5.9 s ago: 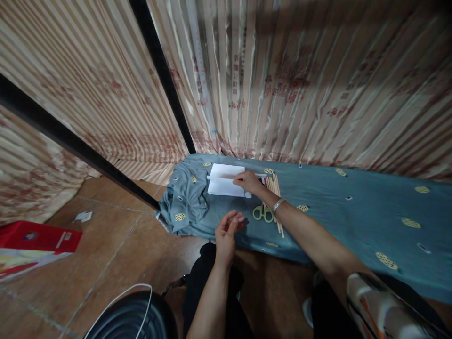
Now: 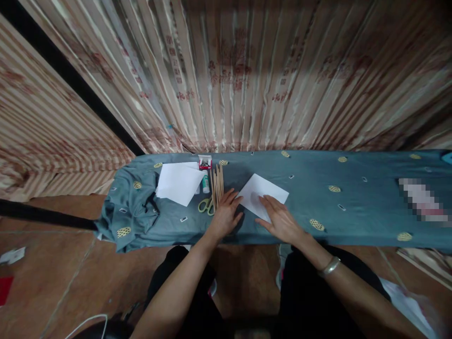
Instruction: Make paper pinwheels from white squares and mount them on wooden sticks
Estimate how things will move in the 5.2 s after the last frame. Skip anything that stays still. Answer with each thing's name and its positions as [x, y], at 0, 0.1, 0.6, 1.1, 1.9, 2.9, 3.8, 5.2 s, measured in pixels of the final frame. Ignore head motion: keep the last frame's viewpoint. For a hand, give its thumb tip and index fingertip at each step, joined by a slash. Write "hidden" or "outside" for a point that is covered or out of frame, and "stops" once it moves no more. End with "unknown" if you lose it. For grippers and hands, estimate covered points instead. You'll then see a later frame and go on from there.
white paper square: [263, 196] [267, 194] [273, 193] [271, 191] [276, 190] [267, 191] [262, 197] [273, 206]
left hand: [240, 212]/[244, 198] [243, 212]/[248, 196] [241, 207]/[245, 193] [243, 192]/[244, 192] [250, 202]/[251, 197] [168, 191]/[158, 178] [249, 222]/[257, 220] [254, 229]/[258, 226]
right hand: [256, 220]/[258, 199] [258, 216]/[257, 202] [262, 219]/[259, 207] [260, 218]/[259, 205] [256, 204]/[249, 201] [281, 193]/[277, 191] [276, 214]/[268, 207] [282, 235]/[271, 226]

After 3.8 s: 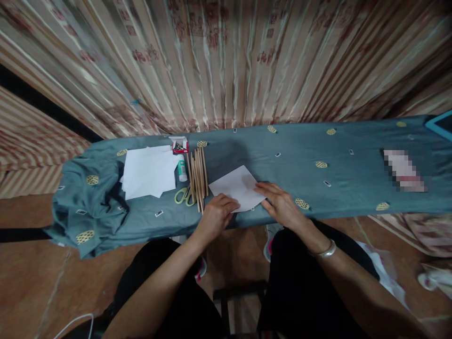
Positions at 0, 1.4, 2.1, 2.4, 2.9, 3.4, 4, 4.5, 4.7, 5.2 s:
white paper square: [237, 188] [248, 199] [235, 191] [234, 191] [234, 190] [233, 191] [239, 190] [239, 190] [241, 191] [268, 194]
left hand: [232, 210]/[240, 207] [237, 217]/[241, 213] [242, 224]/[252, 207] [247, 230]/[248, 206] [245, 230]/[247, 206] [245, 231]/[247, 207] [243, 228]/[247, 206] [241, 226]/[247, 204] [241, 225]/[249, 205] [231, 223]/[240, 208]
right hand: [260, 199]/[252, 191] [266, 220]/[254, 212] [253, 189]/[250, 182] [253, 191]/[248, 185] [252, 190]/[247, 185] [250, 192]/[246, 184] [272, 188]/[274, 173] [263, 191]/[263, 187] [268, 196]/[266, 190] [298, 200]/[299, 193]

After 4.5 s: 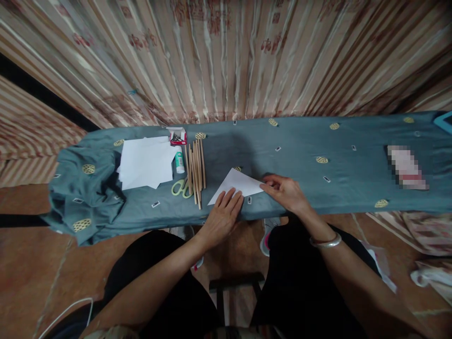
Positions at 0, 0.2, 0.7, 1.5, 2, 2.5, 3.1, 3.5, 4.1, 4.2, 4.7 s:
white paper square: [236, 184] [239, 184] [266, 188] [254, 189] [240, 192] [236, 195] [236, 193] [235, 193] [235, 193] [235, 193] [236, 188]
left hand: [237, 219]/[244, 198] [237, 217]/[245, 199] [228, 216]/[237, 201] [248, 225]/[258, 206] [248, 233]/[257, 215] [239, 233]/[248, 213] [238, 232]/[248, 214] [238, 232]/[248, 213] [236, 232]/[248, 215] [235, 231]/[245, 215] [221, 209]/[226, 193]
right hand: [261, 185]/[261, 181] [265, 190]/[264, 184] [296, 194]/[296, 188] [281, 206]/[270, 200] [247, 188]/[244, 192] [229, 190]/[226, 194] [225, 190]/[223, 194] [225, 190]/[223, 193] [225, 191]/[224, 194] [225, 191]/[223, 193] [224, 189]/[220, 177]

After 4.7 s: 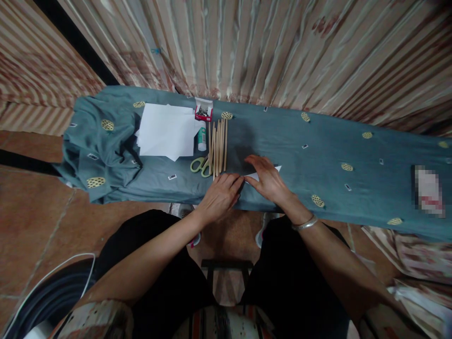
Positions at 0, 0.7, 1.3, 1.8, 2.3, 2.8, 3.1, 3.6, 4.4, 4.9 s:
right hand: [244, 175]/[241, 162] [247, 183]/[241, 171] [249, 204]/[250, 180] [251, 206]/[258, 177] [266, 200]/[271, 176] [268, 199]/[266, 181] [271, 198]/[267, 186] [271, 200]/[264, 192] [273, 191]/[266, 185] [257, 179]/[253, 171]

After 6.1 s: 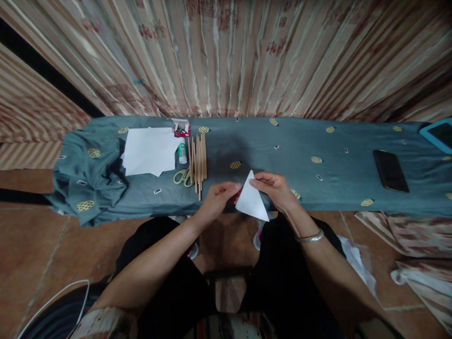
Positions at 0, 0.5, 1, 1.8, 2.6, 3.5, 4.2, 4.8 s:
white paper square: [251, 201] [262, 198] [262, 201] [260, 199] [243, 177] [242, 176] [259, 172] [238, 169]
left hand: [245, 187]/[243, 195] [253, 206]/[248, 208] [253, 212]/[248, 215] [255, 209]/[245, 215] [241, 184]/[235, 190] [240, 189]/[234, 187] [251, 174]/[246, 174] [229, 169]/[237, 177]
right hand: [250, 183]/[251, 183] [259, 183]/[259, 181] [255, 187]/[256, 189] [253, 181]/[254, 182] [239, 194]/[239, 189] [261, 189]/[261, 182] [270, 187]/[266, 185] [248, 182]/[245, 180]

